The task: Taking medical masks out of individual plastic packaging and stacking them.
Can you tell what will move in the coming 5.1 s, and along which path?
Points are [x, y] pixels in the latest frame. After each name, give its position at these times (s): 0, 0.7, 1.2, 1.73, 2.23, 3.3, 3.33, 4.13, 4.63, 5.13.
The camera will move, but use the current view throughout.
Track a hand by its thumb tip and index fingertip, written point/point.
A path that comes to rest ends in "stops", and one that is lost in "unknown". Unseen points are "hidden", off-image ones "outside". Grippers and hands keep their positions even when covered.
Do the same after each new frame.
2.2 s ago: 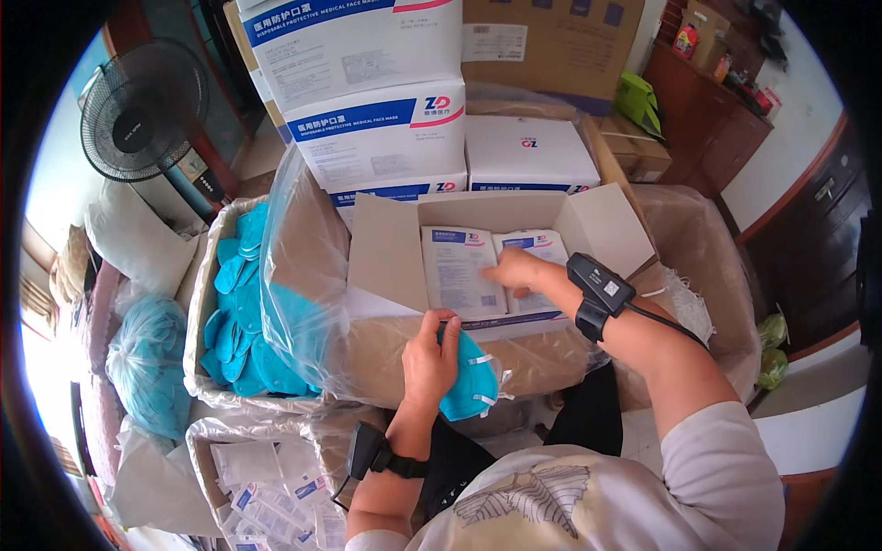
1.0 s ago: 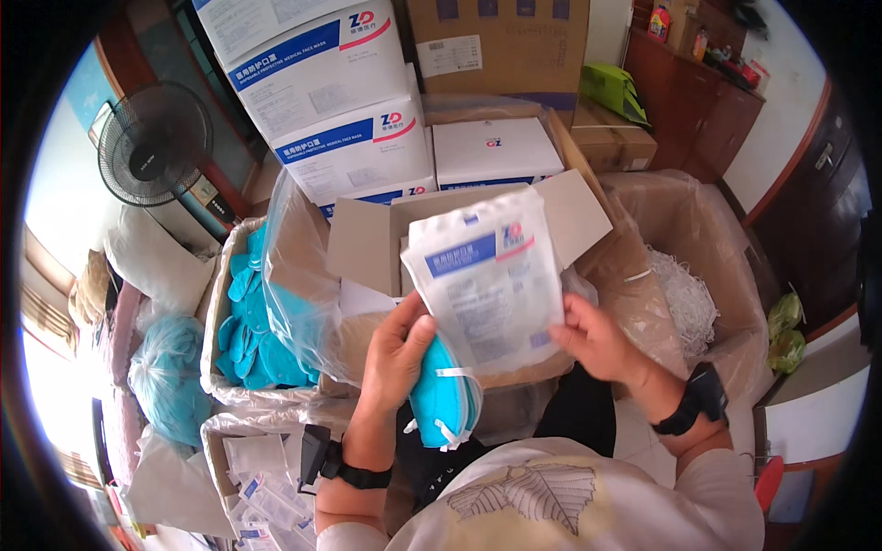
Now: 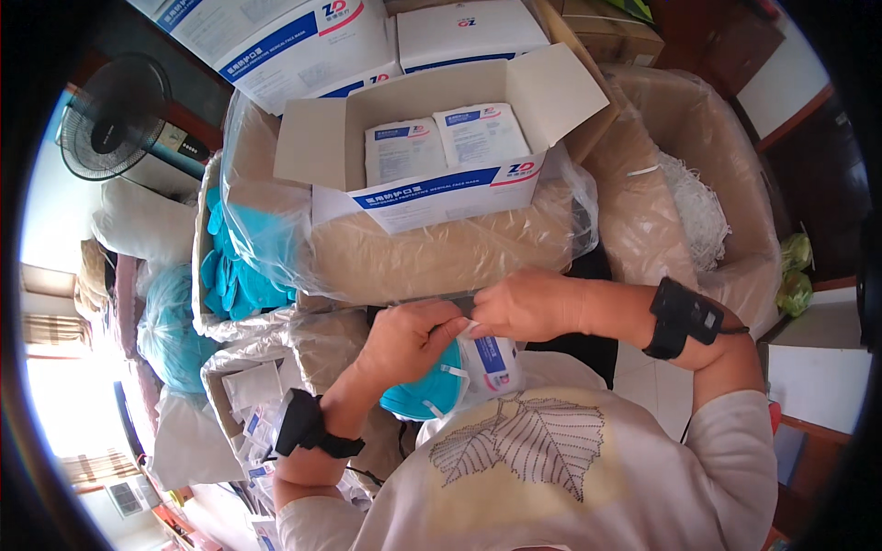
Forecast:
stack of teal masks: [427, 386] [401, 328] [414, 329] [407, 321] [419, 334] [398, 334] [398, 334] [386, 350] [386, 353] [380, 360]
white mask packets: [485, 358] [447, 334] [425, 301] [468, 258] [466, 244] [394, 269] [396, 270] [380, 288] [377, 298] [360, 305]
teal folded mask: hidden hidden hidden [483, 185] [470, 190] [505, 307] [505, 303] [478, 326] [477, 336] [443, 328]
teal folded mask: hidden hidden hidden hidden hidden [402, 254] [404, 257] [385, 277] [389, 290] [368, 294]
left hand: [465, 325]/[460, 324] [369, 270]/[381, 284] [372, 279]/[380, 284] [365, 270]/[376, 276] [384, 266]/[407, 266] [369, 306]/[370, 293] [370, 308]/[372, 296] [369, 329]/[370, 314] [379, 330]/[377, 317] [366, 337]/[366, 324]
right hand: [483, 337]/[498, 323] [511, 380]/[506, 364] [451, 314]/[457, 297] [525, 186]/[519, 165] [514, 191]/[505, 165] [478, 269]/[488, 267] [466, 271]/[476, 268] [421, 299]/[414, 290] [413, 302]/[419, 294] [391, 315]/[384, 293]

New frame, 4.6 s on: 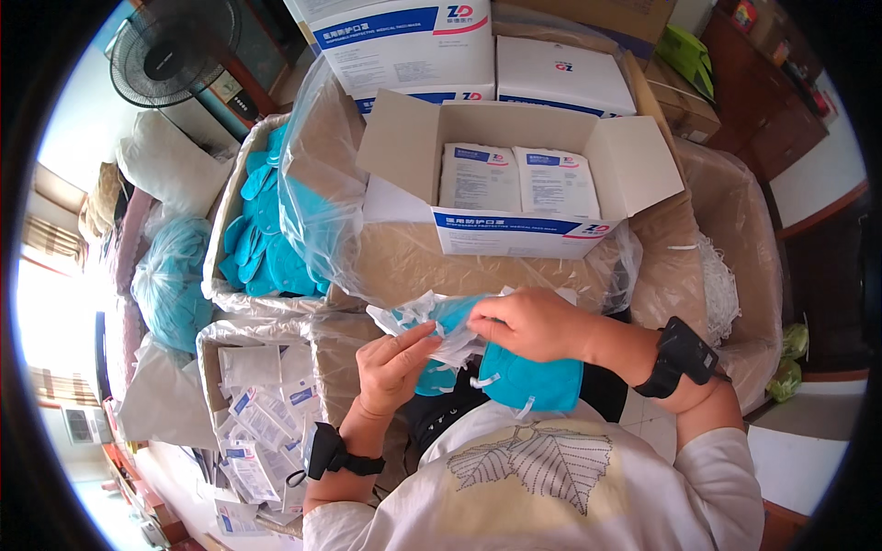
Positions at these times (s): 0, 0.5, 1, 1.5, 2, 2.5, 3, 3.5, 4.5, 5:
stack of teal masks: [434, 376] [424, 381] [343, 395] [229, 446] [436, 406] [502, 399] [506, 419] [512, 414] [498, 385] [513, 370]
white mask packets: [438, 321] [416, 323] [338, 349] [180, 401] hidden hidden hidden hidden hidden hidden
teal folded mask: [531, 377] [497, 364] [459, 371] [583, 323] [578, 376] [630, 272] [556, 318] [539, 313] [525, 411] hidden
teal folded mask: [452, 315] [426, 314] [366, 271] [511, 207] [493, 301] [541, 313] [511, 320] [490, 320] hidden hidden
left hand: [429, 351]/[435, 339] [412, 355]/[419, 343] [295, 358]/[297, 355] [188, 420]/[173, 418] [434, 330]/[437, 302] [509, 325]/[510, 326] [520, 354]/[523, 347] [515, 349]/[514, 343] [483, 283]/[493, 279] [513, 313]/[515, 302]
right hand: [478, 334]/[481, 326] [446, 340]/[444, 316] [448, 279]/[446, 280] [574, 211]/[560, 219] [561, 291]/[550, 301] [673, 246]/[642, 238] [620, 280]/[597, 271] [585, 288]/[580, 280] [524, 361]/[529, 349] [511, 335]/[522, 318]

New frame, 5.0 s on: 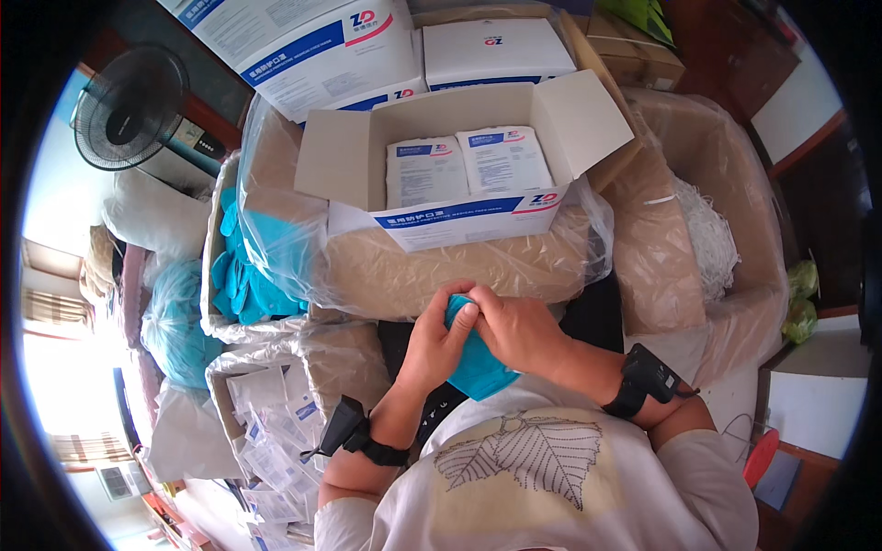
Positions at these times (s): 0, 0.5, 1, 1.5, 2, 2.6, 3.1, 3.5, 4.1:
stack of teal masks: [478, 358] [459, 361] [467, 359] [401, 325] [354, 294] [375, 285] [348, 278] [310, 283] [306, 304]
left hand: [465, 302]/[471, 290] [444, 310]/[452, 283] [469, 289]/[470, 287] [352, 247]/[396, 273] [353, 226]/[346, 233] [415, 206]/[390, 208] [354, 167]/[338, 191] [293, 183]/[289, 201] [291, 214]/[289, 230]
right hand: [471, 323]/[480, 304] [471, 365]/[476, 323] [469, 341]/[485, 323] [518, 316]/[506, 325] [511, 295]/[495, 276] [404, 314]/[384, 279] [448, 264]/[435, 279] [496, 229]/[478, 251] [476, 268]/[463, 281]

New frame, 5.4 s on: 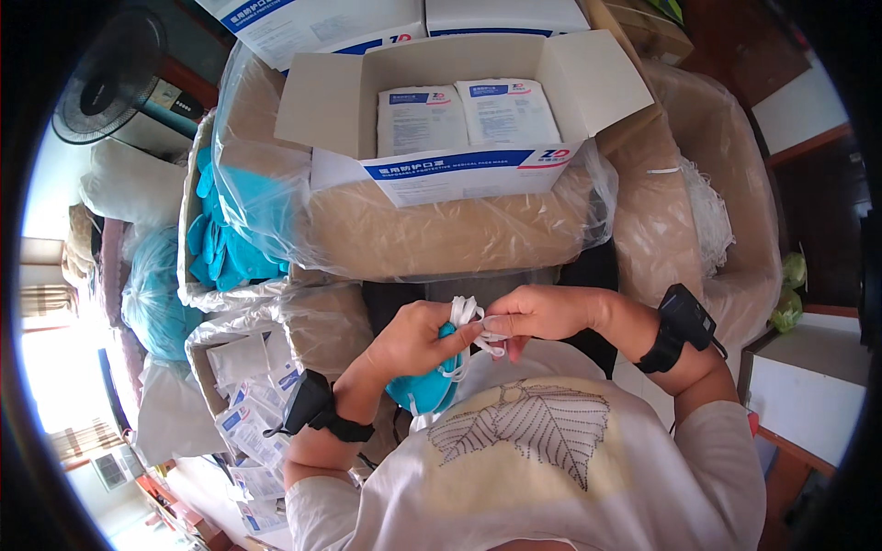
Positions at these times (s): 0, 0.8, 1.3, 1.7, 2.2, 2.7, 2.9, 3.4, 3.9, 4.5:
stack of teal masks: [427, 375] [434, 381] [432, 378] [429, 378] [404, 378] [429, 354] [431, 360] [411, 393] [366, 367] [378, 323]
left hand: [475, 329]/[470, 329] [478, 334]/[485, 341] [478, 326]/[481, 340] [470, 328]/[471, 345] [435, 331]/[433, 335] [434, 289]/[437, 302] [459, 307]/[451, 303] [462, 368]/[450, 363] [353, 300]/[358, 308] [321, 229]/[344, 245]
right hand: [488, 322]/[494, 346] [489, 342]/[497, 346] [484, 341]/[488, 352] [482, 342]/[502, 362] [577, 360]/[591, 368] [480, 283]/[474, 309] [456, 331]/[466, 335] [500, 363]/[506, 369] [596, 333]/[598, 355] [483, 282]/[469, 257]

